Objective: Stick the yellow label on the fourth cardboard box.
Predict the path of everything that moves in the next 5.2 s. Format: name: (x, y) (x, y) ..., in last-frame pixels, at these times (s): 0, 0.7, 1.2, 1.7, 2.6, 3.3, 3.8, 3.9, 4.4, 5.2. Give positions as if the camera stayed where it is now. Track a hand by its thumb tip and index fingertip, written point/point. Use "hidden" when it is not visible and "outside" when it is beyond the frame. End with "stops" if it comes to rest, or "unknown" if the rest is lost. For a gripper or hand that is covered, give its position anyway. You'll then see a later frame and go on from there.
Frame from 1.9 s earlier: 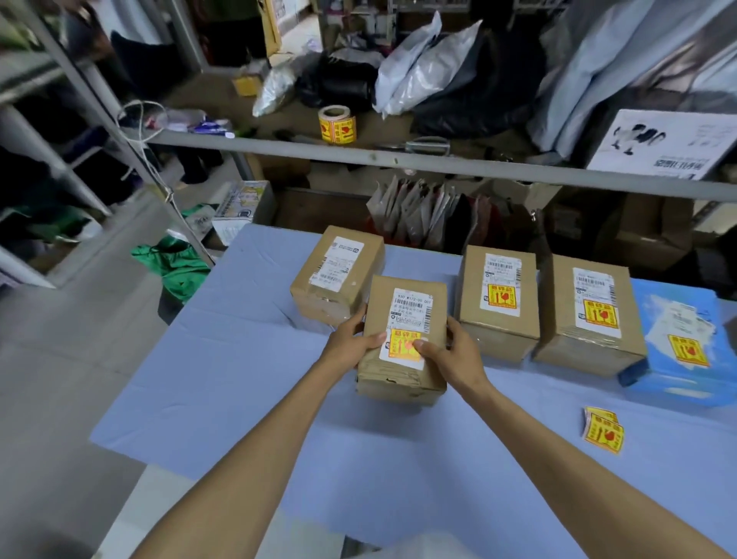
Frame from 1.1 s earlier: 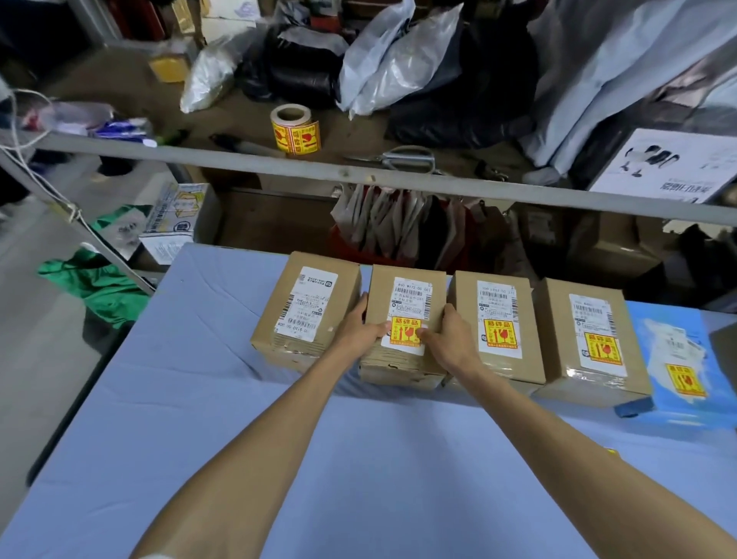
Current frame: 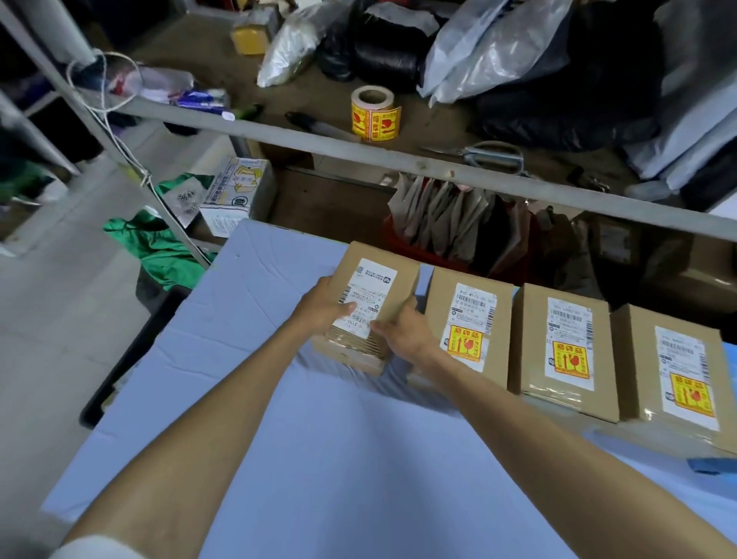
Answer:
cardboard box with white shipping label: (366, 305) (326, 375) (383, 493) (573, 526) (610, 539) (608, 533) stops
yellow fragile sticker: (676, 530) (676, 530) (676, 530) (676, 530) (676, 530) (676, 530) (680, 539) (686, 542) outside (707, 557)
left hand: (356, 305)/(341, 281) (303, 384)/(293, 341) (363, 526)/(338, 454) outside/(533, 472) (603, 544)/(559, 471) (618, 517)/(566, 455) (608, 514)/(565, 454) (607, 514)/(564, 454) (628, 512)/(583, 451) (677, 533)/(679, 537)
right hand: (372, 322)/(405, 299) (338, 415)/(367, 347) outside/(427, 462) outside/(636, 509) outside/(689, 522) (700, 536)/(709, 527) (666, 523)/(703, 546) (672, 526)/(700, 538) outside outside

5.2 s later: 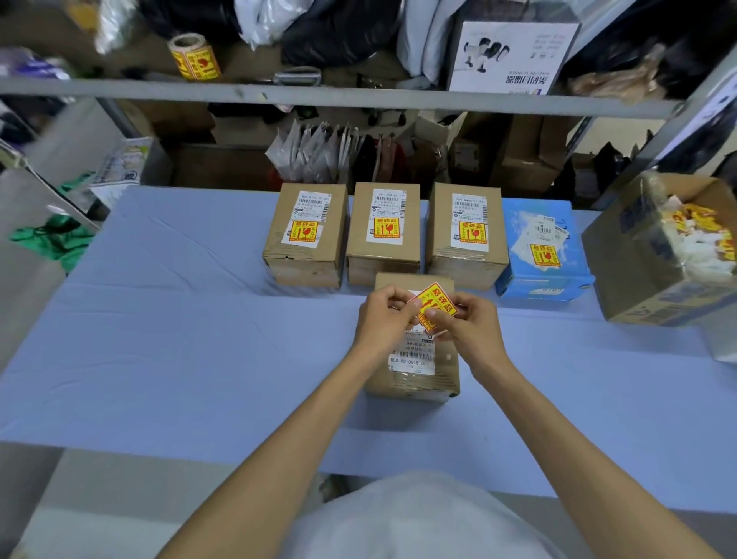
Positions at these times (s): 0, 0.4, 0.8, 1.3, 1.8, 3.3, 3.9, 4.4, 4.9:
yellow fragile sticker: (433, 307) (431, 304) (432, 305) (445, 306) (444, 307) (424, 319) stops
left hand: (417, 299)/(416, 300) (423, 318)/(418, 319) (419, 304)/(413, 303) (420, 307)/(422, 309) (419, 305)/(422, 309) (422, 306)/(427, 311) (428, 307)/(431, 311) (432, 293)/(422, 310) (439, 289)/(430, 309)
right hand: (426, 310)/(429, 305) (434, 299)/(437, 298) (432, 296)/(429, 294) (438, 294)/(437, 295) (439, 296)/(439, 292) (433, 308)/(420, 303) (431, 304)/(428, 304) (429, 299)/(424, 302) (441, 300)/(435, 304)

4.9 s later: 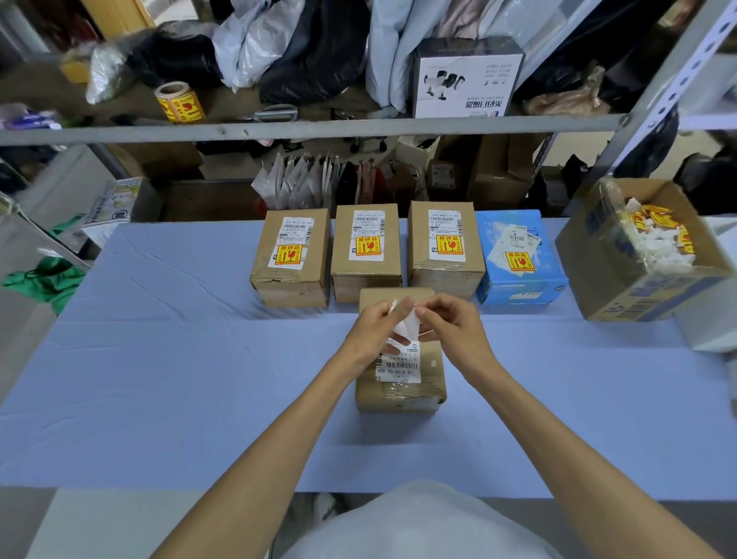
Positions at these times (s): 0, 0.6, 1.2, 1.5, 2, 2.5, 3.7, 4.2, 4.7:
yellow fragile sticker: (409, 323) (422, 306) (425, 311) (423, 314) (420, 306) (418, 304) (402, 332) (399, 343) (398, 350)
white sticker backing paper: (395, 317) (379, 312) hidden hidden hidden hidden hidden hidden hidden
left hand: (415, 297)/(411, 318) (377, 308)/(395, 312) (372, 324)/(395, 319) (419, 298)/(420, 307) (423, 306)/(425, 298) (411, 300)/(415, 299) (393, 330)/(372, 316) (388, 343)/(368, 331) (396, 356)/(371, 334)
right hand: (419, 308)/(414, 312) (443, 295)/(437, 302) (445, 300)/(438, 306) (440, 300)/(438, 306) (432, 297)/(424, 300) (433, 302)/(429, 309) (414, 331)/(418, 334) (408, 348)/(427, 320) (418, 353)/(420, 338)

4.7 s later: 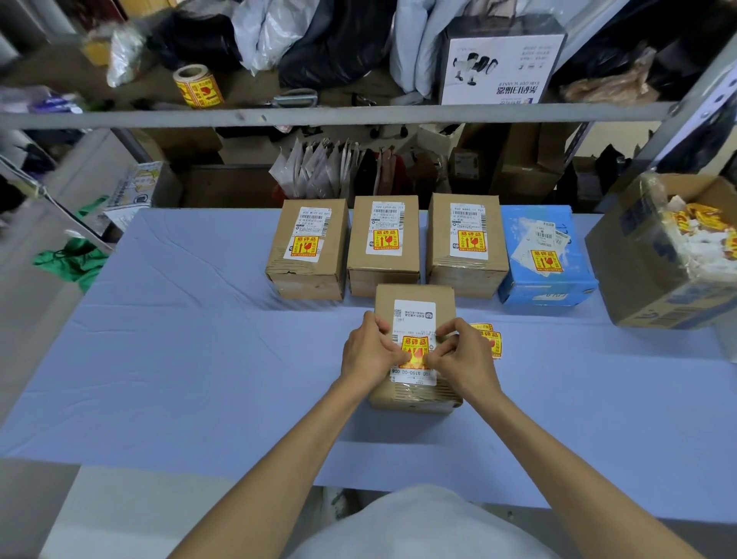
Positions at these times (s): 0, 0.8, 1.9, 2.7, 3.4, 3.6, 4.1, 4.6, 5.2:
white sticker backing paper: hidden hidden (412, 292) (422, 291) (429, 307) (444, 305) (547, 279) (709, 267) outside
left hand: (411, 356)/(387, 333) (401, 344)/(397, 344) (419, 306)/(411, 285) (423, 274)/(421, 280) (433, 290)/(431, 296) (440, 291)/(444, 299) (541, 275)/(544, 279) (672, 269)/(667, 255) (713, 241)/(703, 224)
right hand: (434, 354)/(438, 339) (427, 346)/(424, 337) (412, 296)/(413, 292) (421, 294)/(420, 286) (437, 303)/(428, 293) (449, 306)/(441, 296) (546, 281)/(547, 280) (718, 264)/(715, 265) outside

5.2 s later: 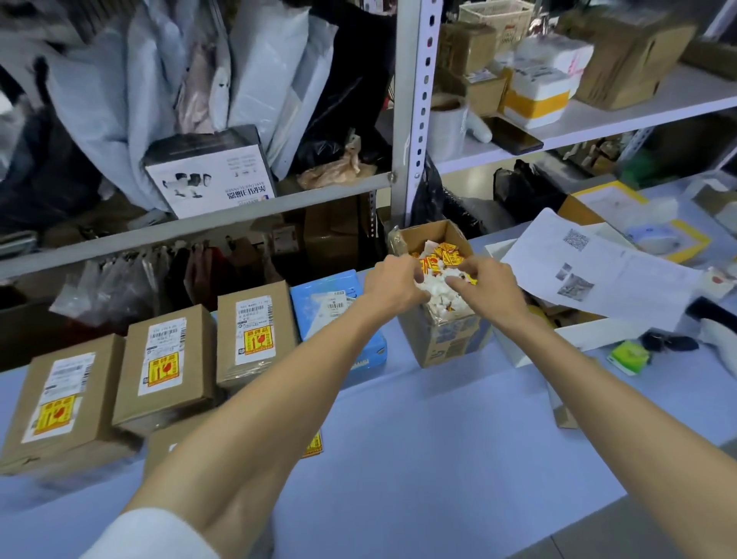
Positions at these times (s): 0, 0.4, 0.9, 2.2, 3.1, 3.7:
cardboard box with white shipping label: (201, 473) (201, 473) (201, 473) outside outside outside
yellow fragile sticker: (180, 521) (180, 521) (180, 521) outside outside outside
left hand: (428, 293)/(420, 278) (315, 338)/(305, 325) (156, 460)/(152, 446) outside outside outside
right hand: (448, 274)/(460, 265) (319, 327)/(330, 295) (194, 425)/(206, 395) outside/(66, 534) outside outside

